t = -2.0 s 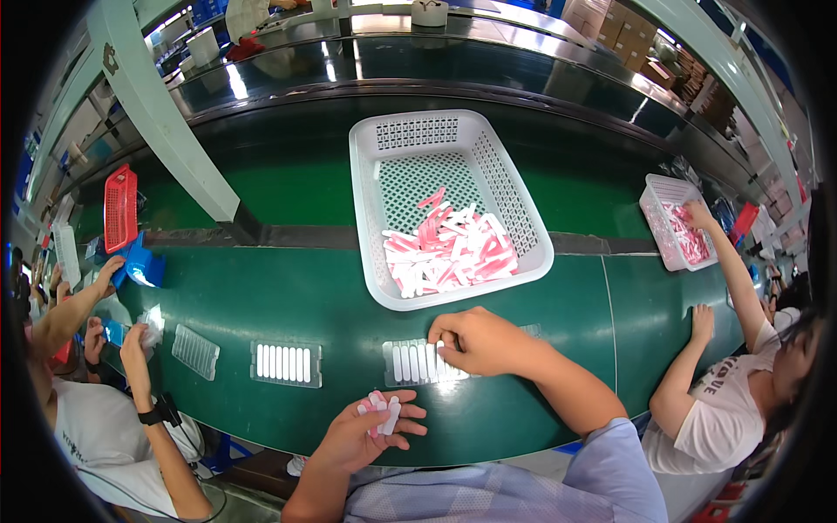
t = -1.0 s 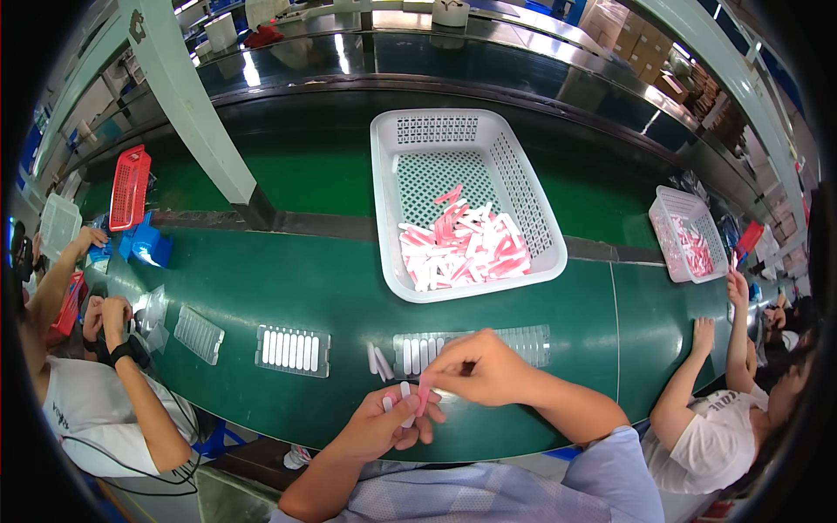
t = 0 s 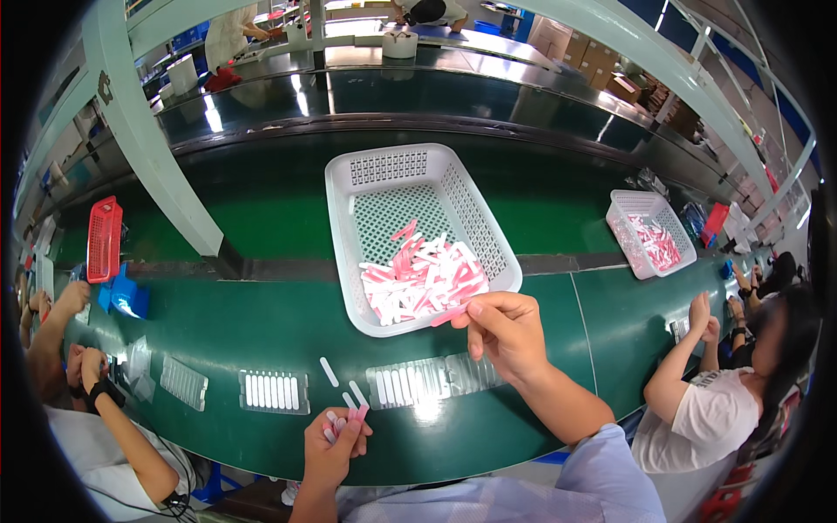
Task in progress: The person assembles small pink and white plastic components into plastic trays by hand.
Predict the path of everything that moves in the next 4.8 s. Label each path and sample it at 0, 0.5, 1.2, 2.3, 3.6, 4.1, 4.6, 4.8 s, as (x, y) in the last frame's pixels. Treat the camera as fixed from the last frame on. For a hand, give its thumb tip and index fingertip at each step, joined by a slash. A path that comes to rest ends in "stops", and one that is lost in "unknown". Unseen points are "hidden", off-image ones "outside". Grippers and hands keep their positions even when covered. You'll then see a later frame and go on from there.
bunch of pink and white sticks: (343, 421) (347, 426) (376, 427) (349, 405) (300, 356) (316, 381) (318, 387) (366, 398)
pink and white stick: (449, 314) (431, 379) stops
pink and white stick: hidden hidden (403, 414) (442, 376) stops
pink and white stick: (328, 371) (328, 371) (328, 371) (328, 371) (328, 371) (332, 376) (364, 387) (410, 403)
left hand: (356, 416)/(361, 423) (360, 421)/(363, 425) (397, 420)/(400, 422) (360, 407)/(357, 391) (326, 355)/(333, 352) (325, 379)/(327, 373) (355, 393)/(350, 391) (406, 405)/(402, 406)
right hand: (475, 305)/(462, 309) (447, 402)/(438, 391) (418, 416)/(408, 414) (452, 407)/(438, 386) (446, 393)/(446, 361) unknown

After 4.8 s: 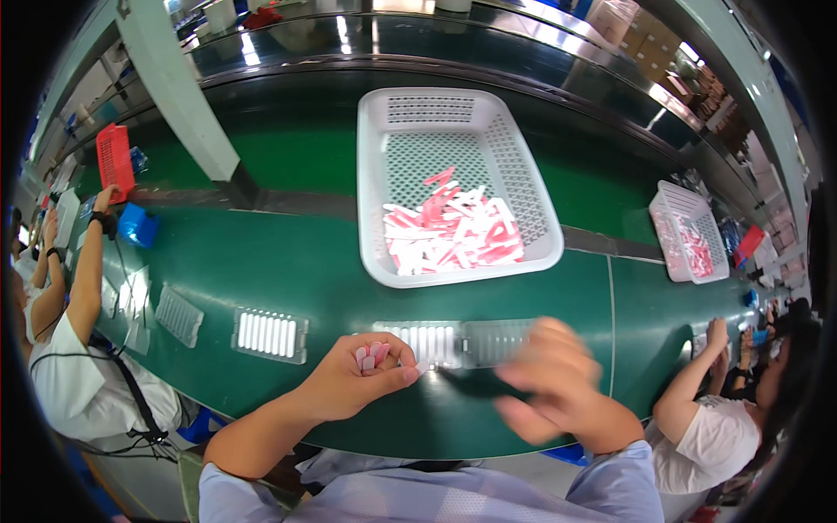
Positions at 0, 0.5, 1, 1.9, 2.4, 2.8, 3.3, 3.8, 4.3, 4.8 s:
bunch of pink and white sticks: (370, 357) (412, 372) (330, 370) (426, 385) (386, 379) (355, 373) (313, 390) (416, 410) (436, 402) (444, 383)
pink and white stick: (418, 370) (459, 352) (478, 325) (484, 336) (478, 345) stops
pink and white stick: (363, 350) (363, 350) (363, 350) (466, 355) (453, 358) (489, 327) (487, 343) stops
pink and white stick: (353, 361) (353, 361) (353, 361) hidden hidden hidden (351, 382) (446, 365) (478, 333) (495, 333)
left hand: (413, 371)/(409, 372) (442, 371)/(448, 351) (347, 362)/(353, 342) (426, 365)/(435, 351) (418, 366)/(432, 354) (383, 371)/(389, 349) (322, 387)/(332, 377) (412, 374)/(430, 364) (440, 389)/(456, 375) (458, 399)/(484, 392)
right hand: (502, 407)/(508, 384) (475, 366)/(472, 351) (488, 349)/(494, 340) (491, 363)/(501, 354) (482, 363)/(483, 351) (501, 340)/(506, 329) (484, 345)/(480, 316) (461, 373)/(450, 357) (497, 343)/(488, 330) (504, 351)/(507, 347)

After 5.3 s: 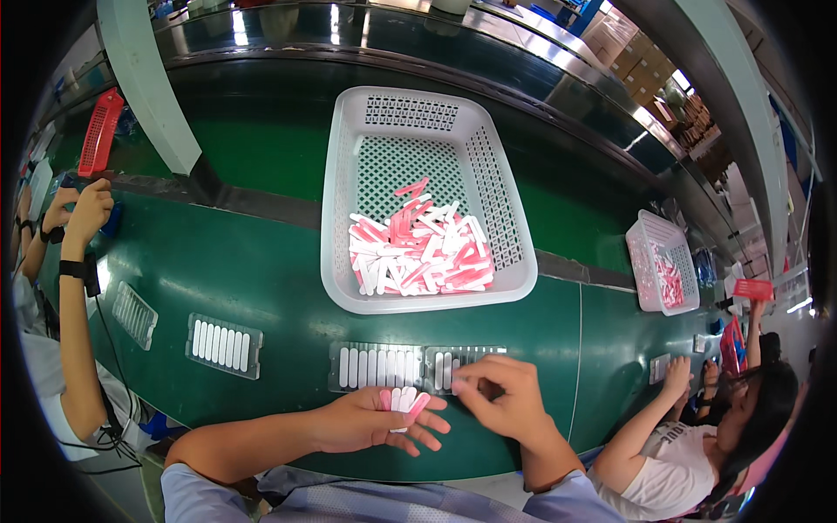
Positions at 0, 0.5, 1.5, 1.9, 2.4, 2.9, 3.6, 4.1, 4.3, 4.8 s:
bunch of pink and white sticks: (404, 404) (405, 406) (409, 437) (412, 426) (404, 397) (399, 397) (400, 399) (400, 403) stops
pink and white stick: hidden hidden (403, 428) (456, 383) (443, 381) hidden hidden hidden hidden hidden
pink and white stick: hidden hidden hidden hidden hidden hidden (469, 365) (494, 350) (480, 355) (480, 378)
left hand: (415, 416)/(443, 406) (415, 420)/(441, 414) (420, 438)/(438, 451) (415, 441)/(436, 443) (412, 400)/(432, 403) (410, 406)/(424, 402) (412, 406)/(426, 406) (412, 411)/(421, 411) (410, 421)/(422, 420) (407, 420)/(420, 413)
right hand: (461, 383)/(462, 371) (492, 359)/(496, 352) (410, 428)/(406, 415) (478, 369)/(477, 372) (447, 385)/(440, 374) (500, 358)/(502, 355) (475, 389)/(470, 380) (511, 354)/(513, 353) (490, 375)/(497, 375) (485, 377)/(488, 371)

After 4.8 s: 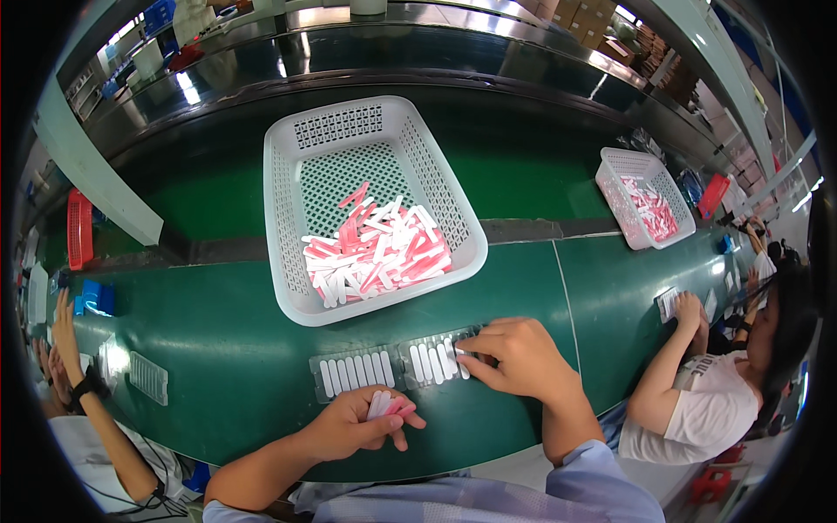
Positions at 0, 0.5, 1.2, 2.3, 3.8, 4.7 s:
bunch of pink and white sticks: (390, 407) (389, 400) hidden hidden (373, 379) (298, 383)
pink and white stick: hidden (417, 392) (464, 344) hidden hidden hidden
left hand: (400, 418)/(413, 409) (400, 404)/(415, 403) (419, 393)/(425, 370) (425, 387)/(428, 354) (388, 399)/(403, 394) (347, 397)/(340, 379)
right hand: (466, 361)/(469, 354) (440, 390)/(441, 383) (468, 352)/(468, 320) (463, 327)/(470, 317) (485, 322)/(485, 324) (477, 345)/(475, 316)

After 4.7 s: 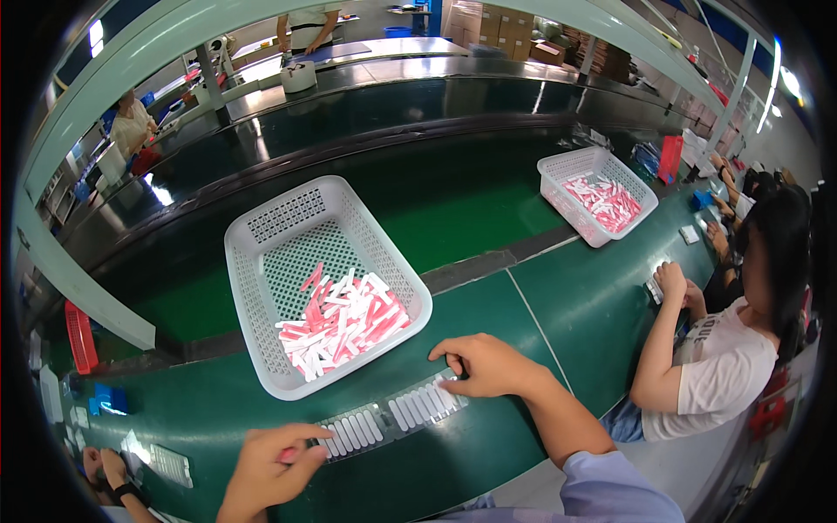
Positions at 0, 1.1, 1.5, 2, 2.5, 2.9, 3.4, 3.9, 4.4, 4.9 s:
bunch of pink and white sticks: (289, 454) hidden hidden hidden hidden (279, 446) (299, 452) (288, 460) (285, 446) (260, 486)
clear plastic slotted tray: (351, 433) (351, 433) (351, 433) (351, 433) (351, 433) (351, 433) (341, 437) (326, 442) (319, 444) (259, 442)
clear plastic slotted tray: (426, 404) (426, 404) (426, 404) (426, 404) (426, 404) (426, 404) (416, 406) (397, 412) (401, 411) (322, 433)
right hand: (450, 386)/(441, 361) (451, 375)/(438, 354) (469, 362)/(455, 340) (463, 369)/(447, 346) (449, 376)/(436, 354) (446, 372)/(438, 351) (458, 414)/(435, 375) (436, 425)/(418, 382) (436, 422)/(421, 375) (358, 447)/(346, 405)

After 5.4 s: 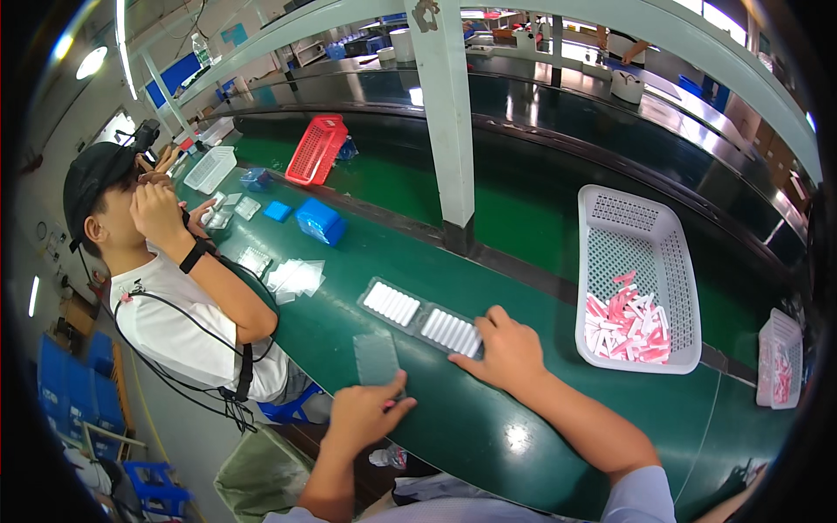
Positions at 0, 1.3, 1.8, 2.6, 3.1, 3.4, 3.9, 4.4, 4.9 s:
bunch of pink and white sticks: (390, 404) (404, 350) (481, 368) (502, 353) (510, 369) (521, 398) (522, 407) (522, 401) (515, 403)
clear plastic slotted tray: (392, 303) (321, 273) stops
clear plastic slotted tray: (451, 332) (369, 294) stops
clear plastic slotted tray: (378, 362) (480, 393) (534, 404) (555, 393) (557, 398) (562, 391) stops
left hand: (416, 405)/(409, 381) (411, 344)/(425, 329) (481, 364)/(498, 354) (517, 359)/(532, 348) (521, 382)/(531, 379) (531, 410)/(538, 410) (538, 419)/(548, 417) (538, 413)/(546, 413) (533, 414)/(541, 415)
right hand: (460, 360)/(485, 334) (484, 435)/(488, 397) (531, 433)/(540, 406) (566, 420)/(562, 388) (546, 422)/(559, 388) (546, 428)/(561, 397) (559, 417)/(564, 410) (559, 416)/(565, 411) (553, 419)/(557, 413)

